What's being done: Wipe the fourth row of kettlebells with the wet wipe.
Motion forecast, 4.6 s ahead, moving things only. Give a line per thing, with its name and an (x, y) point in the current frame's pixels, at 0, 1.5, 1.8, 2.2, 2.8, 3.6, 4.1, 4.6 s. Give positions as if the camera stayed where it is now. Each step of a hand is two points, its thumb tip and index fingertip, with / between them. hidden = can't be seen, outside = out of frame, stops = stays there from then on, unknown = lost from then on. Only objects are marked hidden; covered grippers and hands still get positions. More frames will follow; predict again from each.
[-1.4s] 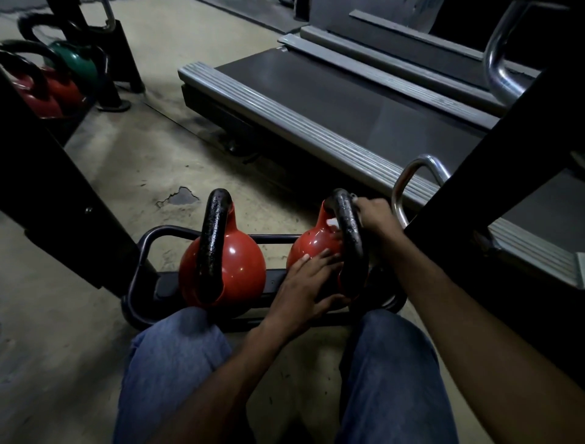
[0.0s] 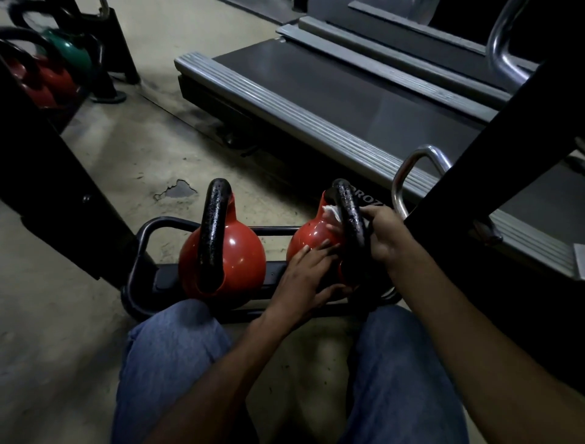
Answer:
white wet wipe: (333, 214) (350, 225) (363, 211) (352, 211) (336, 212) (353, 220) (335, 238) (355, 233)
right hand: (351, 212)/(332, 214) (356, 219)/(336, 222) (366, 196)/(354, 207) (331, 232)/(336, 232) (361, 203)/(335, 210) (350, 258)/(344, 238) (345, 267)/(335, 256) (370, 231)/(357, 238)

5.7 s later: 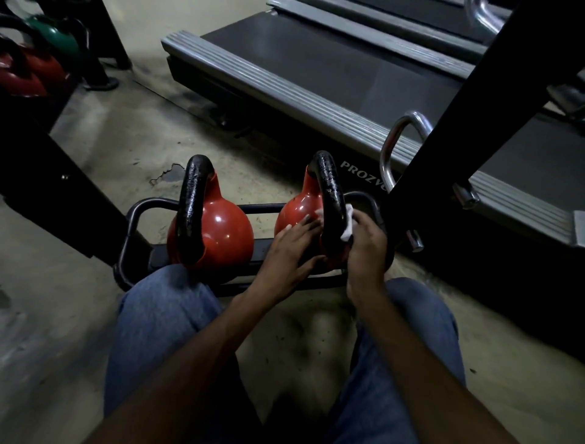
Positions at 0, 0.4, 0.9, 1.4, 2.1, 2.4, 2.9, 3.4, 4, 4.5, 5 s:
white wet wipe: (346, 222) (338, 222) (327, 222) (323, 216) (324, 238) (326, 237) (331, 236) (349, 228) (346, 192) (328, 186) (311, 181)
left hand: (322, 255)/(321, 220) (319, 253)/(320, 220) (322, 252)/(323, 221) (321, 253)/(320, 220) (321, 251)/(323, 227) (323, 255)/(311, 211) (325, 257)/(322, 221) stops
right hand: (347, 219)/(334, 211) (338, 238)/(336, 228) (327, 240)/(321, 230) (348, 221)/(333, 208) (331, 253)/(324, 243) (316, 237)/(320, 224) (341, 249)/(339, 247) (344, 241)/(341, 214) (348, 194)/(338, 200) unknown

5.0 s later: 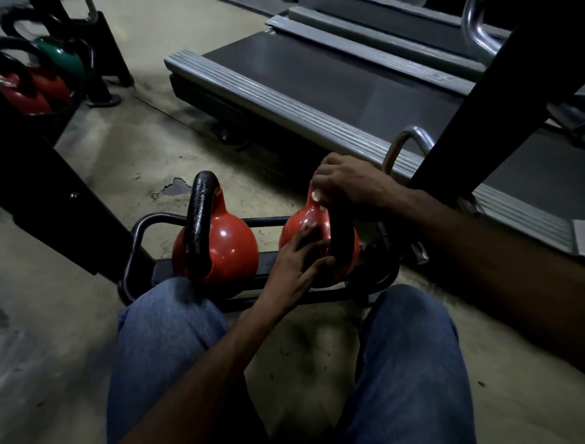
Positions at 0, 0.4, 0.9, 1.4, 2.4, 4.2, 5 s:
white wet wipe: (316, 195) (352, 207) (354, 212) (324, 199) (360, 245) (331, 215) (339, 164)
left hand: (330, 256)/(329, 239) (331, 252)/(327, 231) (328, 254)/(321, 226) (330, 258)/(320, 227) (329, 271)/(317, 227) (333, 267)/(320, 225) (328, 272)/(318, 228)
right hand: (313, 190)/(316, 192) (351, 210)/(335, 216) (352, 222)/(336, 230) (328, 222)/(322, 207) (357, 243)/(355, 232) (335, 250)/(325, 226) (338, 165)/(343, 186)

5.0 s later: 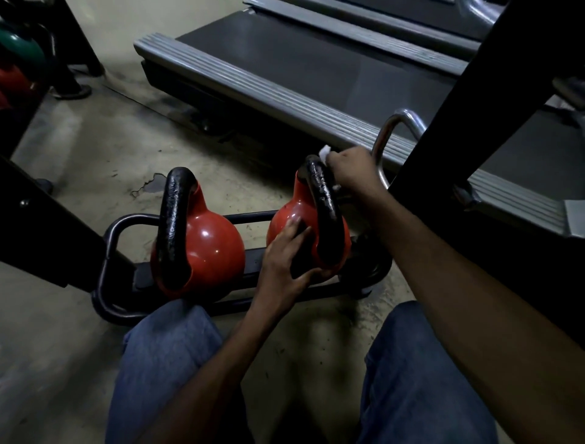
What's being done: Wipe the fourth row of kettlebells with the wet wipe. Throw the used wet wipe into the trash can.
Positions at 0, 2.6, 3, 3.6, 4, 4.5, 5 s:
white wet wipe: (325, 154) hidden (308, 153) (345, 227) (360, 248) (368, 278) (402, 284)

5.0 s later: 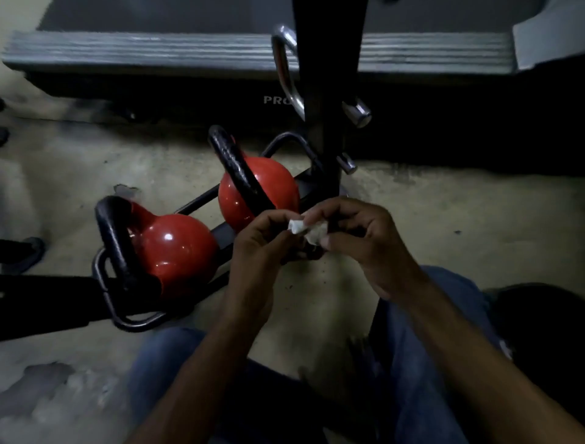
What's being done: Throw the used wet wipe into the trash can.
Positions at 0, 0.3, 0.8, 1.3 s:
white wet wipe: (310, 232) (369, 274) hidden hidden
left hand: (295, 227)/(301, 222) (360, 263)/(371, 266) unknown
right hand: (322, 238)/(310, 222) (382, 274)/(392, 269) unknown

